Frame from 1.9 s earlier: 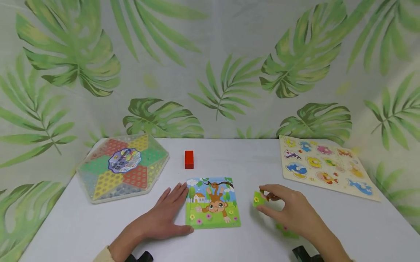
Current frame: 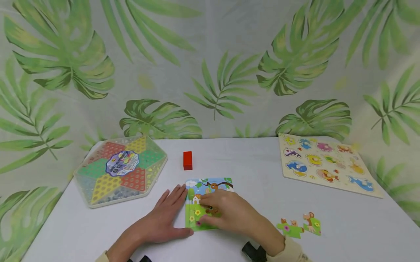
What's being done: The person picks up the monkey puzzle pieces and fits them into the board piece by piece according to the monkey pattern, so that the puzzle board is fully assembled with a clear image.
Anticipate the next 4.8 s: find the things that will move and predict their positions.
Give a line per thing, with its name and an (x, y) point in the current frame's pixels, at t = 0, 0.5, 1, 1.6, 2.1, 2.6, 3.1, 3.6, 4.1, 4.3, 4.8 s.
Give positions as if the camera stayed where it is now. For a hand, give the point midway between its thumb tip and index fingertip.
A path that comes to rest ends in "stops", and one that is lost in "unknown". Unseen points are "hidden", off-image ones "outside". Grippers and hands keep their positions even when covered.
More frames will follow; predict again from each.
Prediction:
right hand: (202, 213) (200, 218) (198, 219) (197, 219) (198, 218) (201, 217) (219, 213) (238, 217) (251, 215) (255, 215) (262, 215)

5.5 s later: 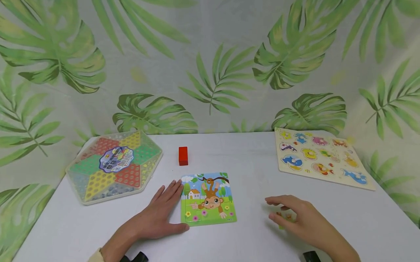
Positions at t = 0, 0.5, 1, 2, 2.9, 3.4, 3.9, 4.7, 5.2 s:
green puzzle piece with pink flower and monkey chin: (283, 220) (283, 220) (283, 220) (287, 222) (282, 222) (278, 221) (271, 218) (249, 204) (230, 200)
right hand: (269, 208) (275, 211) (280, 213) (281, 220) (275, 219) (272, 218) (266, 216) (246, 201) (229, 197)

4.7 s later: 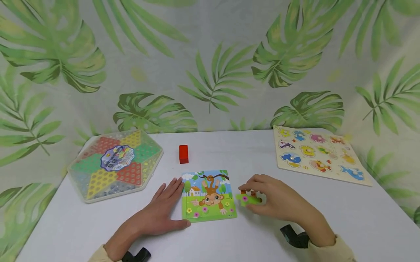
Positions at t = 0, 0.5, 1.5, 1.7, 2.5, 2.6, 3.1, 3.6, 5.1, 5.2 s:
green puzzle piece with pink flower and monkey chin: (249, 199) (230, 196) (216, 206) (214, 208) (210, 209) stops
right hand: (246, 198) (229, 194) (213, 204) (212, 207) (208, 211) (208, 211) (208, 210) (211, 207) (270, 204) (275, 204)

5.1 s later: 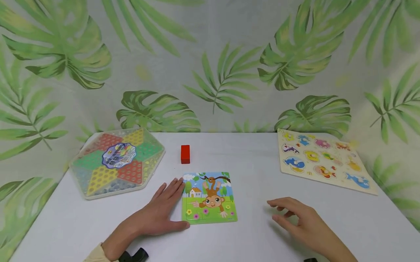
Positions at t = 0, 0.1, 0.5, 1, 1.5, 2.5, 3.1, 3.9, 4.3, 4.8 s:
puzzle piece with monkey ear and arm: (308, 219) (308, 219) (308, 219) (308, 219) (308, 217) (307, 217) (300, 214) (287, 195) (279, 181) (272, 181)
right hand: (272, 209) (277, 209) (287, 213) (296, 214) (300, 214) (301, 218) (292, 214) (281, 194) (273, 181) (268, 181)

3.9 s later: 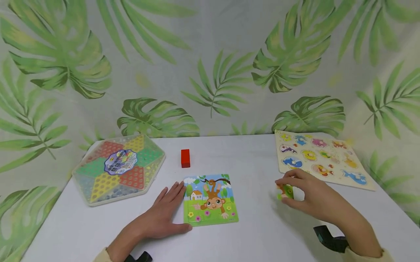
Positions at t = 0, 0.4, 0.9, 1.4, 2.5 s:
puzzle piece with monkey ear and arm: (285, 191) (276, 179) (270, 179) (253, 188) (227, 209)
right hand: (279, 192) (271, 179) (266, 180) (250, 189) (225, 209)

